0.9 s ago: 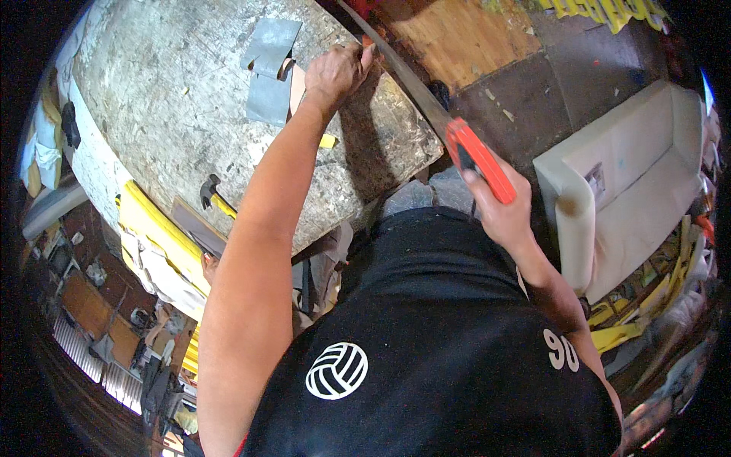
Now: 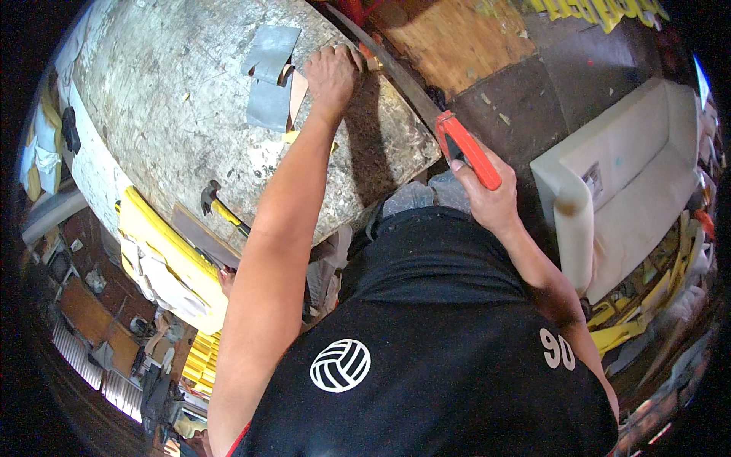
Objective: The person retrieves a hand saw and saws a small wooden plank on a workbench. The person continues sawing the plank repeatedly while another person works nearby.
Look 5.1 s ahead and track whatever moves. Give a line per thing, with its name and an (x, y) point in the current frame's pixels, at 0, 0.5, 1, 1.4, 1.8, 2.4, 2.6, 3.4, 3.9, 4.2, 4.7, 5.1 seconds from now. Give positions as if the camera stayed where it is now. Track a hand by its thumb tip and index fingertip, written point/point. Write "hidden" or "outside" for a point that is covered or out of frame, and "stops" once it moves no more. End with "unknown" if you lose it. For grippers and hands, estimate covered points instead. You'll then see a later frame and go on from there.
hand saw with red handle: (423, 103) (417, 92) (432, 95) (435, 96) (415, 96) (316, 84) (317, 84) (309, 81) stops
wooden tool handle with metal shank: (363, 55) (367, 59) (366, 55) (366, 53) (316, 76) (293, 134) (267, 190) (268, 211) (276, 169) (274, 149) (267, 137) (269, 134)
yellow and black claw hammer: (224, 211) (224, 211) (224, 211) (224, 211) (224, 211) (224, 211) (224, 211) (257, 194) (319, 57) (347, 95) (289, 139) (290, 127)
left hand: (356, 47)/(343, 52) (367, 69)/(354, 59) (367, 69)/(353, 60) (365, 66)/(350, 58) (325, 85)/(314, 82) (303, 147)/(309, 137) (278, 186)/(273, 190) (278, 199)/(275, 200) (288, 167)/(286, 167) (282, 137)/(270, 143) (279, 128)/(273, 137) (280, 125)/(272, 135)
right hand: (457, 165)/(463, 135) (449, 153)/(457, 121) (463, 165)/(472, 132) (467, 169)/(475, 137) (452, 159)/(455, 123) (384, 151)/(359, 131) (390, 140)/(372, 118) (311, 165)/(323, 156) (317, 85)/(333, 74) (356, 123)/(357, 103) (306, 177)/(274, 144) (301, 173)/(268, 141)

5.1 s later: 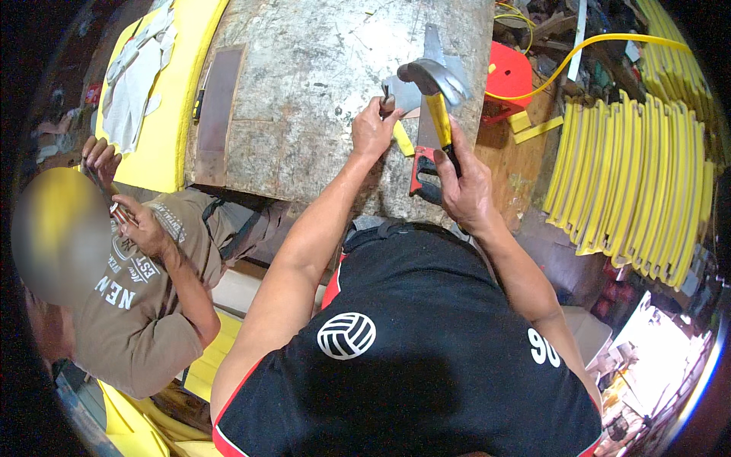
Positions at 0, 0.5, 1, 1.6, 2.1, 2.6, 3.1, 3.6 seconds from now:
wooden tool handle with metal shank: (387, 105) (380, 100) (340, 106) (203, 104) (195, 96) (378, 135) (384, 136) (389, 146)
yellow and black claw hammer: (442, 126) (422, 126) (401, 138) (379, 144) (377, 148) stops
thin file with black and yellow handle: (199, 99) (199, 99) hidden hidden (203, 76) (417, 96) (437, 173) (427, 180)
left hand: (402, 111)/(387, 108) (395, 105)/(381, 102) (350, 110)/(343, 109) (210, 104)/(198, 109) (207, 99)/(202, 106) (397, 142)/(392, 134) (397, 149)/(393, 131) (401, 163)/(391, 136)
right hand: (439, 154)/(448, 119) (431, 153)/(434, 127) (413, 160)/(413, 138) (394, 167)/(389, 143) (380, 147)/(380, 129) (415, 122)/(420, 110) (449, 213)/(446, 179) (451, 223)/(442, 188)

